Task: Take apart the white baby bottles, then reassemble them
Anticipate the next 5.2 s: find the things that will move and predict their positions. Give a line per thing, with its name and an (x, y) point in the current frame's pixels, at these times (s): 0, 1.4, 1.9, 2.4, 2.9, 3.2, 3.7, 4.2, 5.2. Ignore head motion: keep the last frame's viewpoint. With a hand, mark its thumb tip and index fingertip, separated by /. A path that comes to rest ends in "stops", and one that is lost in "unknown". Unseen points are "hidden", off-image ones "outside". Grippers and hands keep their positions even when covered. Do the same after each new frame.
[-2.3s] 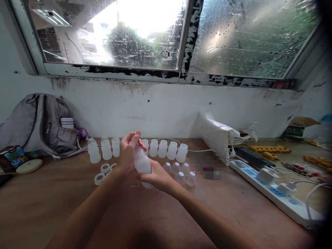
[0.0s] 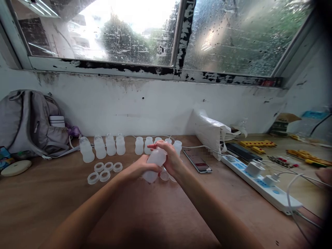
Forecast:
white baby bottle body: (153, 167) (136, 159) (127, 145) (132, 147) stops
white screw ring: (160, 154) (154, 149) (147, 164) (143, 189) (143, 189) (143, 189) (143, 189) (137, 189) (114, 180)
clear silicone nipple: hidden (160, 146) (150, 159) (142, 186) (142, 186) (142, 186) (142, 186) (139, 187) (133, 170)
left hand: (161, 169)/(162, 169) (144, 156)/(145, 160) (131, 146)/(133, 145) (134, 155)/(131, 147) (124, 143)/(120, 129) (112, 135)/(109, 128) (112, 135)/(111, 128) (137, 196)/(139, 181) (117, 182)/(117, 174)
right hand: (159, 143)/(157, 146) (159, 145)/(162, 149) (152, 162)/(154, 160) (144, 157)/(145, 151) (136, 143)/(136, 143) (132, 141)/(131, 141) (131, 143)/(132, 140) (140, 189)/(140, 189) (134, 172)/(133, 168)

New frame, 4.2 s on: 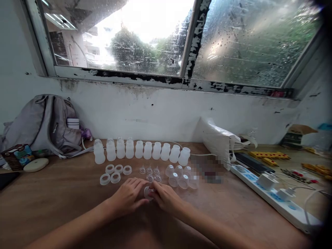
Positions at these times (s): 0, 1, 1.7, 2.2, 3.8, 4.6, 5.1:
white screw ring: (148, 193) (125, 182) (126, 179) stops
clear silicone nipple: (150, 190) (143, 174) (143, 179) stops
white baby bottle body: (130, 150) (130, 150) (130, 150) (130, 151) (189, 135) (167, 154) (160, 155)
clear bottle cap: (130, 141) (130, 141) (130, 141) (129, 140) (171, 171) (177, 196) (177, 196)
white screw ring: (130, 144) (130, 144) (130, 144) hidden (188, 126) (158, 144) (166, 147)
clear silicone nipple: hidden hidden hidden hidden (188, 118) (156, 137) (173, 142)
left hand: (148, 199)/(150, 184) (128, 185)/(127, 177) (130, 154)/(128, 145) (133, 139)/(131, 136) (176, 173)/(177, 168) (164, 153)/(164, 151) (169, 158)/(164, 149)
right hand: (150, 193)/(150, 193) (144, 176)/(143, 171) (145, 172)/(145, 168) (161, 153)/(160, 150) (182, 141)/(186, 141) (164, 163)/(162, 155) (173, 149)/(171, 147)

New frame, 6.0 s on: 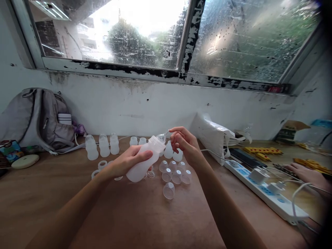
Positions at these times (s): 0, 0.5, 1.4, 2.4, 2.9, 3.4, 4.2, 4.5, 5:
white baby bottle body: (143, 163) (137, 159) (125, 146) stops
white screw ring: (157, 144) (153, 150) (149, 149) (147, 156) (130, 177) (109, 209) (89, 190) stops
clear silicone nipple: (162, 138) (160, 147) (153, 146) (148, 153) (135, 173) (129, 193) (135, 184) stops
left hand: (152, 152)/(153, 162) (148, 158)/(147, 160) (128, 146)/(124, 141) (137, 144)/(136, 139) (135, 183)/(136, 172) (114, 210)/(118, 198) (93, 190)/(92, 182) (95, 188)/(94, 178) (100, 184)/(100, 176)
right hand: (175, 134)/(170, 132) (162, 146)/(161, 147) (157, 147)/(154, 147) (152, 152)/(150, 153) (135, 176)/(136, 175) (132, 199)/(130, 195) (144, 180)/(144, 176) (167, 181)/(168, 179) (169, 177)/(171, 178)

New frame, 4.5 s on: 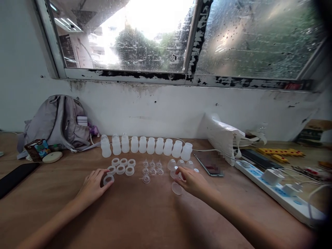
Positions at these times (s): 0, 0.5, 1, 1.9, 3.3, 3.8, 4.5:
white baby bottle body: (126, 145) (126, 145) (125, 145) (152, 170) (139, 170) (138, 164) (149, 164)
clear bottle cap: (125, 136) (125, 136) (125, 136) (155, 146) (182, 154) (191, 185) (190, 181)
white screw ring: (125, 139) (125, 139) (133, 143) (154, 153) (149, 162) (148, 157) (157, 156)
clear silicone nipple: hidden hidden hidden (155, 145) (156, 158) (153, 153) (161, 152)
left hand: (111, 181)/(110, 173) (115, 178)/(115, 171) (129, 135)/(127, 130) (159, 157)/(157, 149) (157, 171)/(149, 168) (147, 168)/(148, 158) (159, 167)/(155, 155)
right hand: (176, 177)/(177, 176) (178, 174)/(179, 175) (160, 162)/(161, 163) (153, 171)/(151, 165) (178, 157)/(179, 156) (193, 186)/(189, 178) (154, 151)/(162, 159)

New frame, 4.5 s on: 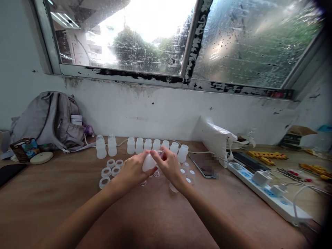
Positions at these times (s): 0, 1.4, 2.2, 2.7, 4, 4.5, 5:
white baby bottle body: (147, 165) (147, 177) (146, 178) (138, 151) (124, 145) stops
white screw ring: (155, 158) (161, 157) (161, 157) (157, 156) (155, 163) (156, 166) (149, 162)
clear silicone nipple: (160, 154) (165, 151) (165, 152) (160, 153) (157, 161) (158, 163) (151, 160)
left hand: (157, 169)/(153, 156) (155, 165)/(161, 171) (154, 167)/(159, 174) (142, 145)/(143, 144) (125, 144)/(124, 139) (127, 144)/(126, 137) (152, 168)/(150, 156)
right hand: (153, 153)/(160, 160) (170, 145)/(168, 153) (168, 148)/(166, 150) (162, 152)/(163, 154) (157, 158)/(158, 160) (157, 159)/(157, 162) (154, 161)/(153, 160)

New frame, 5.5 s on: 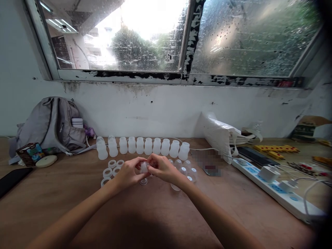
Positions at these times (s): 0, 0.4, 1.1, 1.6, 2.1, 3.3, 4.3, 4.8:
white screw ring: (144, 168) (142, 171) (125, 189) (118, 185) (116, 180) (117, 182) hidden hidden
clear silicone nipple: (147, 165) (146, 167) (151, 178) stops
white baby bottle with clear cap: (113, 147) (113, 147) (113, 147) (113, 147) (113, 147) (115, 145) (153, 149) (154, 158)
left hand: (150, 172)/(150, 163) (148, 178)/(148, 167) (127, 196)/(129, 184) (119, 188)/(119, 179) (115, 183)/(116, 174) (120, 135)/(116, 132) (159, 157)/(157, 147) (158, 168)/(155, 165)
right hand: (151, 168)/(149, 166) (151, 171)/(147, 169) (154, 181)/(152, 177) (153, 181)/(151, 175) (152, 181)/(151, 175) (153, 163)/(153, 160) (161, 151)/(158, 146) (159, 149)/(159, 155)

